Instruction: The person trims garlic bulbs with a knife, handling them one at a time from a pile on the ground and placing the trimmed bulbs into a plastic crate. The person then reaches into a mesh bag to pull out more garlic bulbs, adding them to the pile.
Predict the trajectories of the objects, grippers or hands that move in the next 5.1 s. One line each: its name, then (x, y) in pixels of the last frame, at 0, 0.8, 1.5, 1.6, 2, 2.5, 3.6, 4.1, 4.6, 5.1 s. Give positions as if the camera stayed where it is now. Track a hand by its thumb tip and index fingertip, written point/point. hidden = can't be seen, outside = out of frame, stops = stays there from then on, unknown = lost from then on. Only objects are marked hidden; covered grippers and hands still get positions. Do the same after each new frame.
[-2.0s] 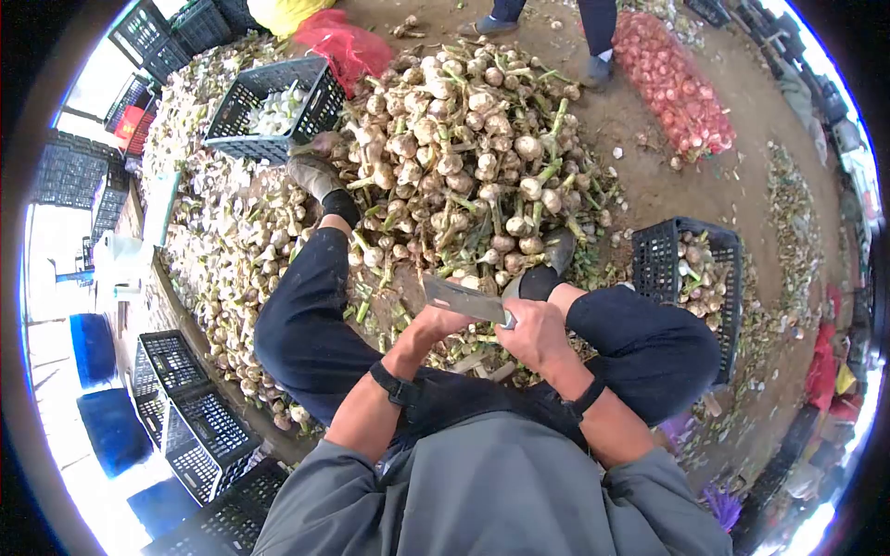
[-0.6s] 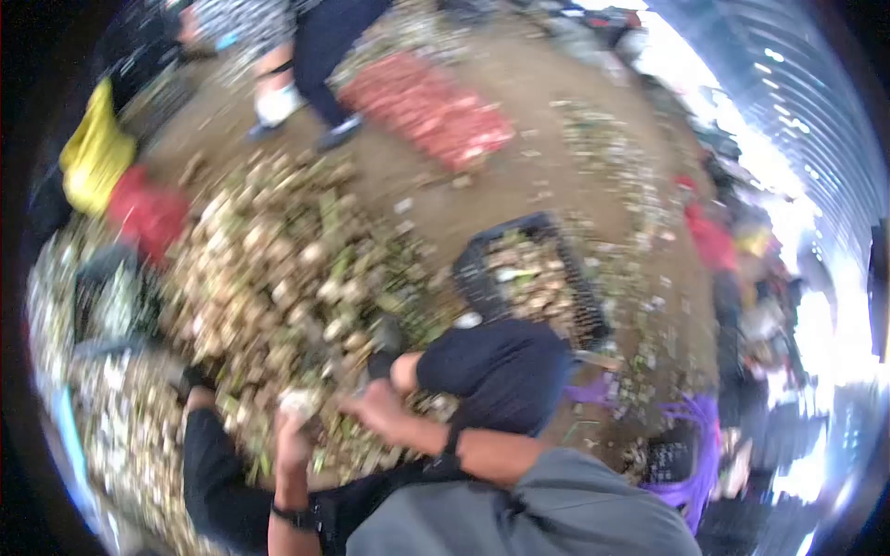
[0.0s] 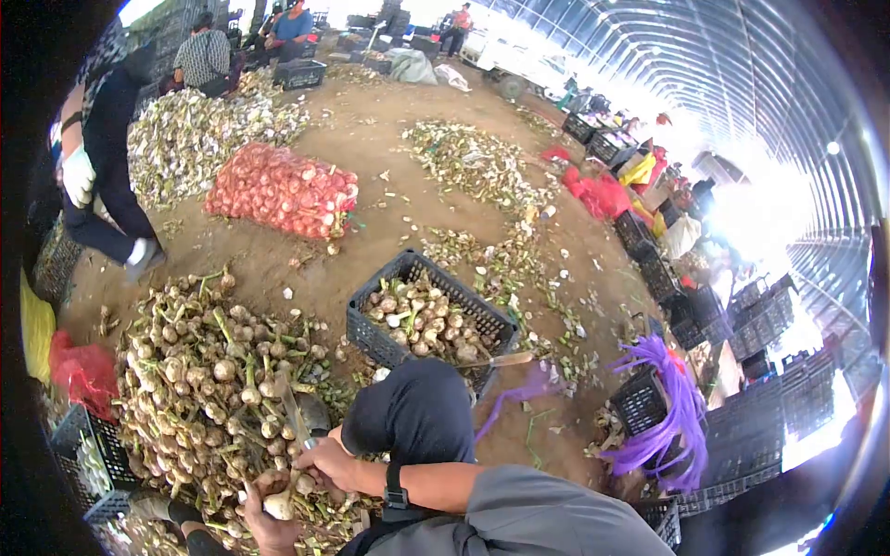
broad-bladed knife: (296, 417) (293, 437) (301, 463) (303, 465) (282, 399) (303, 379) (280, 521) (286, 516) (276, 528) (283, 534)
garlic bulb with stalk: (280, 505) (279, 481) (242, 493) (242, 495) outside hidden hidden hidden hidden hidden
garlic bulb with stalk: hidden hidden hidden hidden hidden (347, 482) (283, 503) (279, 521) (268, 512) (269, 522)
left hand: (241, 482)/(266, 473) (296, 476)/(294, 472) (253, 483)/(240, 478) (251, 486)/(239, 480) outside (357, 479)/(347, 489) (300, 509)/(292, 504) (302, 524)/(291, 517) (288, 520)/(263, 502) (297, 533)/(279, 521)
right hand: (292, 457)/(298, 457) (290, 452)/(285, 442) (319, 485)/(322, 477) (321, 486)/(325, 480) (291, 445)/(292, 438) (301, 422)/(304, 419) (314, 511)/(312, 506) (311, 503)/(309, 498) (304, 516)/(296, 508) (309, 517)/(301, 509)

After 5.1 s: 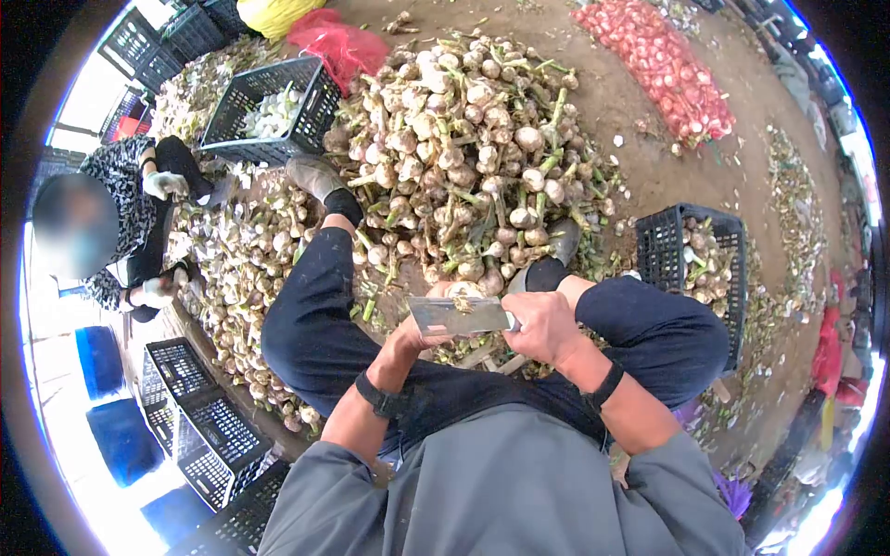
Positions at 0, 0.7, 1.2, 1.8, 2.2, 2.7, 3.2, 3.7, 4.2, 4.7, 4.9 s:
broad-bladed knife: (460, 316) (508, 256) (521, 284) (520, 235) (538, 212) (561, 210) (557, 204) (486, 259) (450, 284) (478, 284) (534, 233)
garlic bulb with stalk: hidden hidden hidden hidden hidden (446, 149) (470, 210) (471, 243) (469, 256) (472, 268) (445, 275)
left hand: (477, 330)/(470, 302) (476, 329)/(500, 304) (472, 326)/(488, 306) (297, 262)/(299, 238) (400, 183)/(415, 163) (442, 173)/(449, 159) (490, 228)/(470, 201) (500, 267)/(487, 253) (473, 283)/(469, 260) (488, 308)/(488, 285) (469, 302)/(454, 270)
right hand: (507, 328)/(511, 316) (534, 296)/(532, 286) (525, 301)/(528, 297) (530, 291)/(530, 288) (525, 262)/(526, 260) (542, 249)/(539, 250) (540, 260)/(539, 261) (519, 309)/(523, 288) (506, 304)/(513, 296) (524, 301)/(527, 289) (554, 276)/(558, 269)

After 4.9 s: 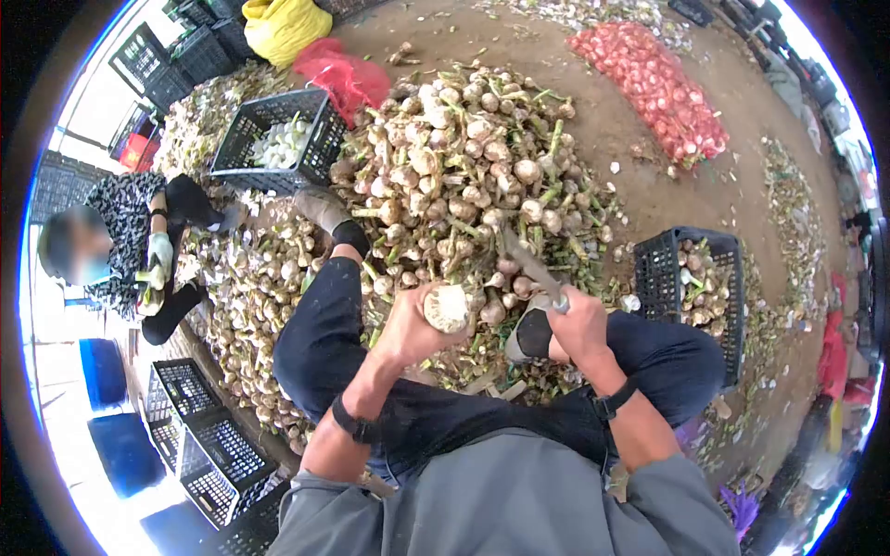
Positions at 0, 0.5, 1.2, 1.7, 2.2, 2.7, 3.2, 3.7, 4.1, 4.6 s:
broad-bladed knife: (531, 265) (464, 297) (461, 288) (540, 248) (553, 239) (557, 233) (491, 265) (461, 311) (508, 266) (530, 266)
garlic bulb with stalk: (448, 307) (462, 321) (471, 307) (267, 281) hidden hidden hidden hidden hidden hidden
garlic bulb with stalk: hidden hidden hidden (472, 289) (474, 294) (482, 282) (469, 269) (472, 294) (466, 296) (489, 295)
left hand: (471, 332)/(457, 303) (466, 349)/(480, 333) (475, 335)/(484, 326) (290, 296)/(276, 274) (485, 298)/(458, 304) (493, 298)/(461, 294) (475, 290)/(480, 264) (487, 335)/(488, 318) (488, 331)/(485, 293) (477, 317)/(492, 271)
right hand: (552, 306)/(555, 299) (507, 332)/(504, 320) (502, 319)/(503, 311) (539, 296)/(540, 295) (540, 289)/(541, 286) (543, 281)/(544, 280) (515, 307)/(518, 296) (503, 333)/(506, 323) (529, 304)/(531, 292) (514, 304)/(510, 313)

